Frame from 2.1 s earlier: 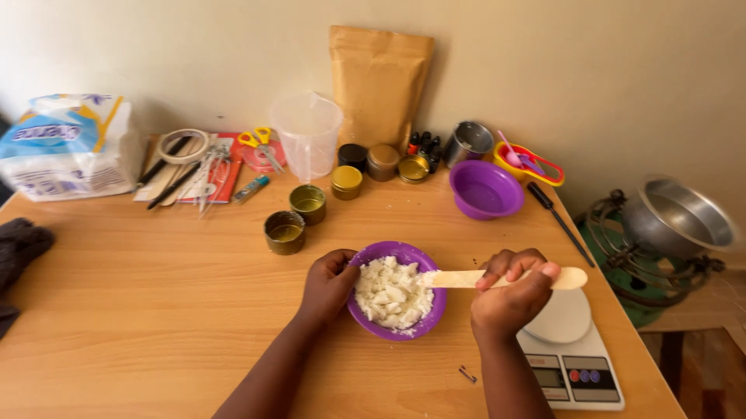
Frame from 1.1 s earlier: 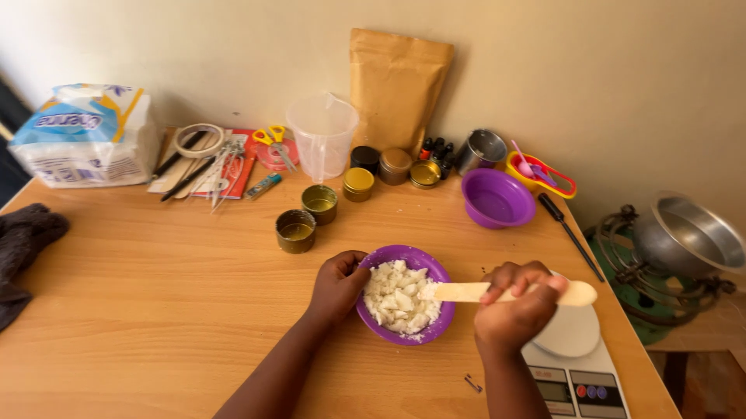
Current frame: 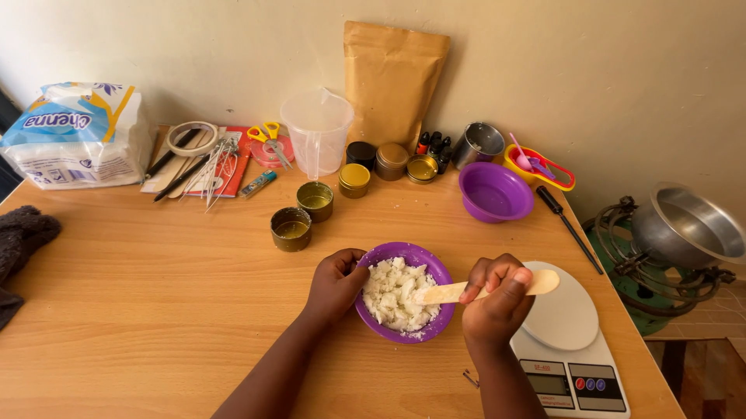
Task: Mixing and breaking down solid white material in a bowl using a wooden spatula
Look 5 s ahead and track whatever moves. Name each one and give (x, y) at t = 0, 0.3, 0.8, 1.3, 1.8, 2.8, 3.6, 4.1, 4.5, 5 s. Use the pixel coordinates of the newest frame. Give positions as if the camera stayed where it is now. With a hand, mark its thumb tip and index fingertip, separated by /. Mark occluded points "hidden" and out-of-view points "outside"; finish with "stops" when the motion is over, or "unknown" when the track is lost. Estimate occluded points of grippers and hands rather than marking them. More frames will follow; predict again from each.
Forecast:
wooden spatula: (487, 289) (510, 290) (463, 289) (481, 293) (442, 300) (470, 294) (450, 319) (449, 305) (443, 283) (500, 283)
right hand: (526, 270)/(493, 293) (556, 279)/(510, 290) (483, 271)/(461, 297) (509, 273)/(480, 295) (442, 285)/(434, 311) (497, 278)/(469, 296) (468, 337)/(444, 323) (470, 308)/(446, 312) (464, 266)/(439, 288) (529, 263)/(500, 270)

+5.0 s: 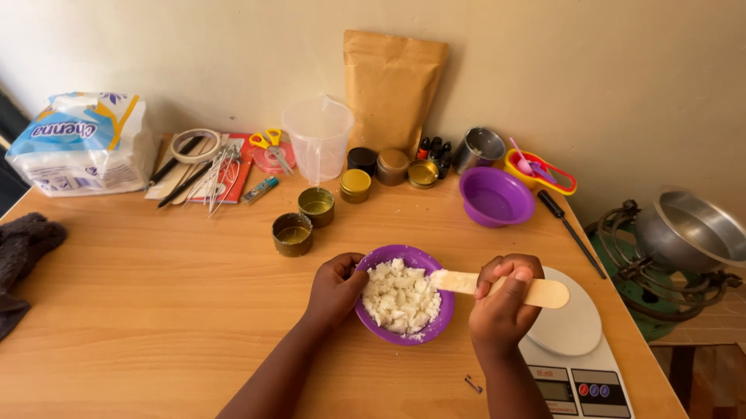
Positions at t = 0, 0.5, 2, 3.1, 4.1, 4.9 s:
wooden spatula: (500, 287) (487, 276) (461, 284) (450, 292) (462, 287) (450, 283)
right hand: (529, 267)/(500, 274) (504, 269)/(500, 253) (496, 276)/(484, 272) (478, 293)/(473, 287) (494, 282)/(487, 279) (471, 272)/(463, 273)

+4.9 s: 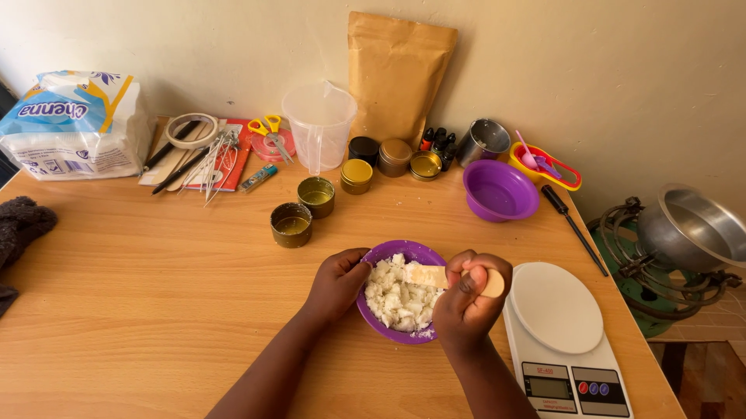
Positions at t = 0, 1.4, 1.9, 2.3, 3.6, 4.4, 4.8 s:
wooden spatula: (455, 278) (466, 282) (484, 280) (477, 274) (494, 268) (504, 274) (488, 269)
right hand: (477, 268)/(468, 269) (498, 270)/(481, 271) (521, 280)/(504, 271) (513, 266)/(492, 264) (529, 245)/(509, 252) (554, 263)/(528, 261) (520, 246)/(498, 254)

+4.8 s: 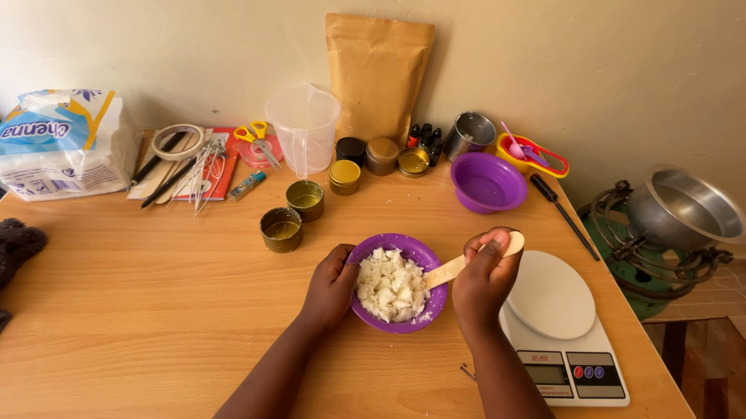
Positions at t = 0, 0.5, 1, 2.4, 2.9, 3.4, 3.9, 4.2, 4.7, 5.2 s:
wooden spatula: (473, 261) (489, 261) (463, 268) (466, 267) (487, 265) (465, 275) (461, 281) (482, 279) (488, 275) (473, 265)
right hand: (503, 236)/(483, 245) (537, 241)/(517, 248) (486, 236)/(467, 247) (488, 239)/(471, 249) (535, 244)/(516, 252) (495, 263)/(474, 266) (485, 271)/(473, 271) (539, 261)/(510, 264) (521, 260)/(505, 265) (514, 241)/(499, 250)

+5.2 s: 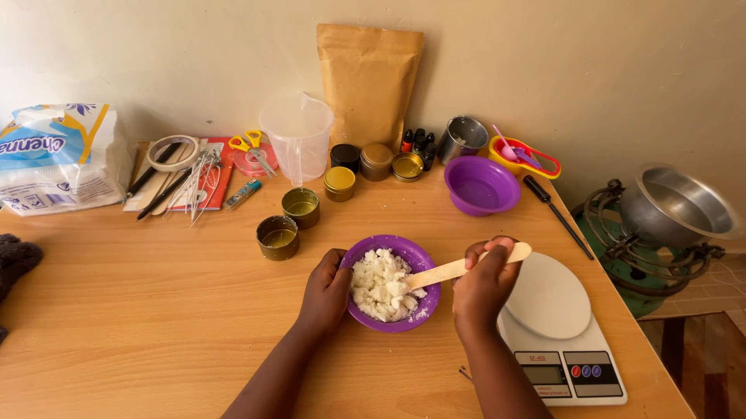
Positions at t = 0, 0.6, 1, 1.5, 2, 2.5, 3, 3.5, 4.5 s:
wooden spatula: (467, 267) (449, 285) (474, 276) (484, 279) (461, 281) (456, 265) (462, 288) (449, 277) (448, 279)
right hand: (507, 241)/(492, 251) (476, 270)/(462, 275) (521, 264)/(499, 266) (522, 268)/(501, 270) (480, 267)/(465, 272) (479, 236)/(460, 253) (490, 286)/(467, 284) (468, 255)/(446, 266) (462, 259)/(442, 270)

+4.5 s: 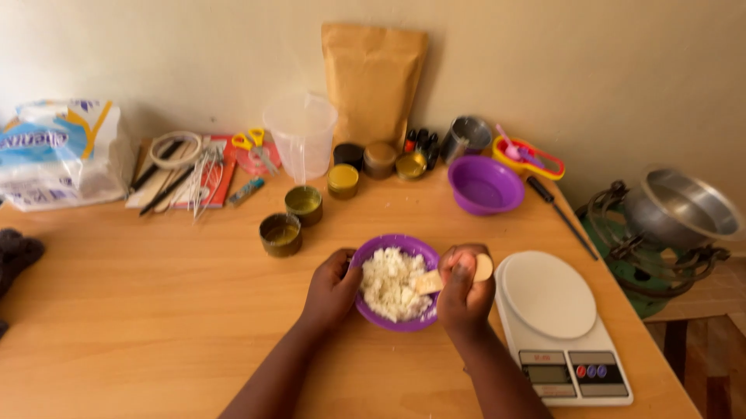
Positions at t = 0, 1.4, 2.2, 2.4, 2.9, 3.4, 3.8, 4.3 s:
wooden spatula: (453, 276) (448, 274) (429, 287) (410, 314) (471, 273) (424, 297) (469, 282) (458, 265)
right hand: (468, 256)/(447, 266) (460, 253)/(441, 251) (417, 282)/(408, 285) (399, 320)/(393, 309) (516, 254)/(485, 258) (431, 290)/(421, 302) (489, 271)/(474, 271) (481, 237)/(458, 258)

